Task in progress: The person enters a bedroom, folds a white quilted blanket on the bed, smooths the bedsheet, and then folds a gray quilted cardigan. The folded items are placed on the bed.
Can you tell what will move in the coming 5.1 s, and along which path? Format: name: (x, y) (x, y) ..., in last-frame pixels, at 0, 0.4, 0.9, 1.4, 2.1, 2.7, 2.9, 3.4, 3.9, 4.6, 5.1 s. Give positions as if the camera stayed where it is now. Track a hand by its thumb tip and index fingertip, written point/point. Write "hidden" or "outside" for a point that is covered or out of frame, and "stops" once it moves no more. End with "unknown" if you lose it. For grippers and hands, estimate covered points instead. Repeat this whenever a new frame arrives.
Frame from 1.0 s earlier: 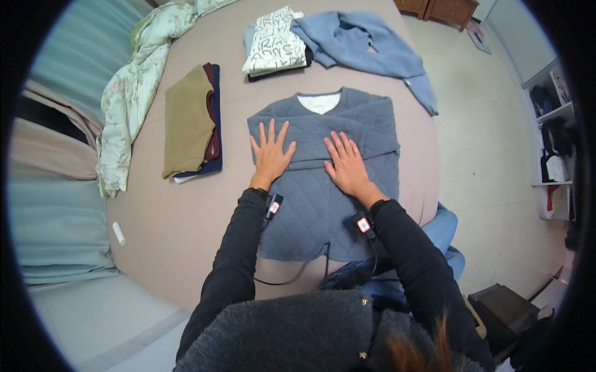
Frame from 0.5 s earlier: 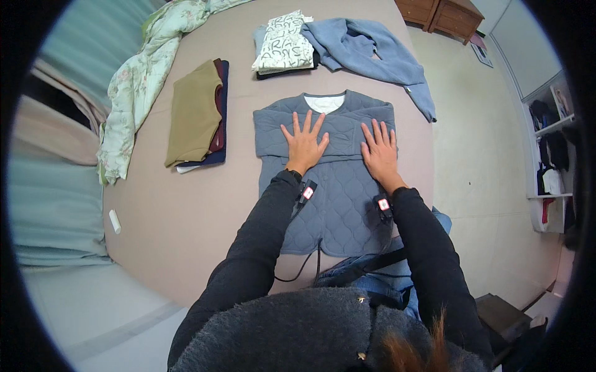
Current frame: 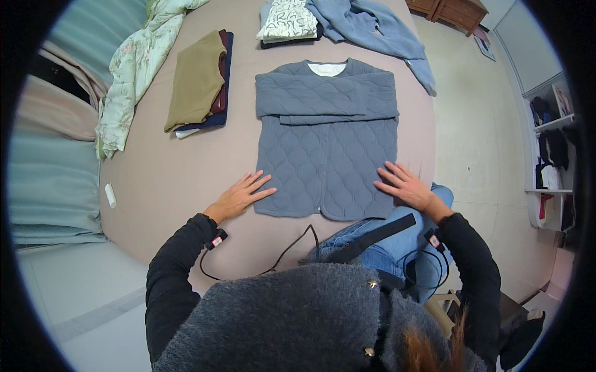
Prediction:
gray quilted cardigan: (327, 138) (332, 132) (337, 131) (335, 133) (335, 133) (335, 133) (335, 133) (336, 131) (351, 130) (351, 136) (351, 136)
left hand: (255, 200)/(275, 190) (272, 189)/(279, 174) (268, 110)/(271, 111) (323, 138)/(322, 115) (298, 126)/(292, 106) (319, 141)/(315, 118) (282, 146)/(282, 125) (278, 158)/(290, 140) (268, 99)/(250, 79) (337, 130)/(336, 108) (292, 119)/(282, 100)
right hand: (396, 195)/(378, 184) (404, 164)/(397, 157) (405, 124)/(403, 115) (360, 137)/(355, 114) (378, 119)/(382, 101) (360, 139)/(359, 117) (372, 136)/(370, 116) (398, 162)/(390, 144) (427, 89)/(432, 80) (354, 124)/(356, 102) (421, 133)/(430, 117)

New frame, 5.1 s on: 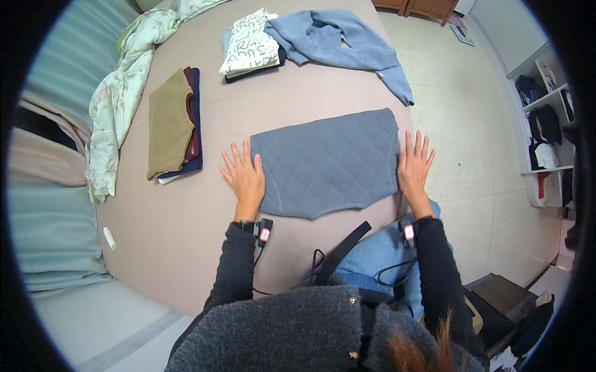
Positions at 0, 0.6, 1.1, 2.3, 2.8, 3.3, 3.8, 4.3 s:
gray quilted cardigan: (327, 164) (326, 164) (282, 131) (163, 124) stops
light blue pants: (335, 45) (335, 45) (335, 45) (335, 45) (352, 41) (330, 146) (338, 141) (365, 159)
left hand: (264, 156)/(252, 138) (261, 164)/(244, 158) (216, 157)/(214, 147) (311, 100)/(314, 98) (306, 56)/(308, 50) (244, 200)/(256, 202) (310, 150)/(304, 132) (364, 268)/(374, 259)
right hand: (401, 149)/(408, 131) (391, 162)/(420, 152) (356, 86)/(361, 70) (357, 153)/(366, 134) (353, 158)/(363, 137) (359, 165)/(363, 150) (361, 178)/(361, 165) (381, 188)/(387, 170)

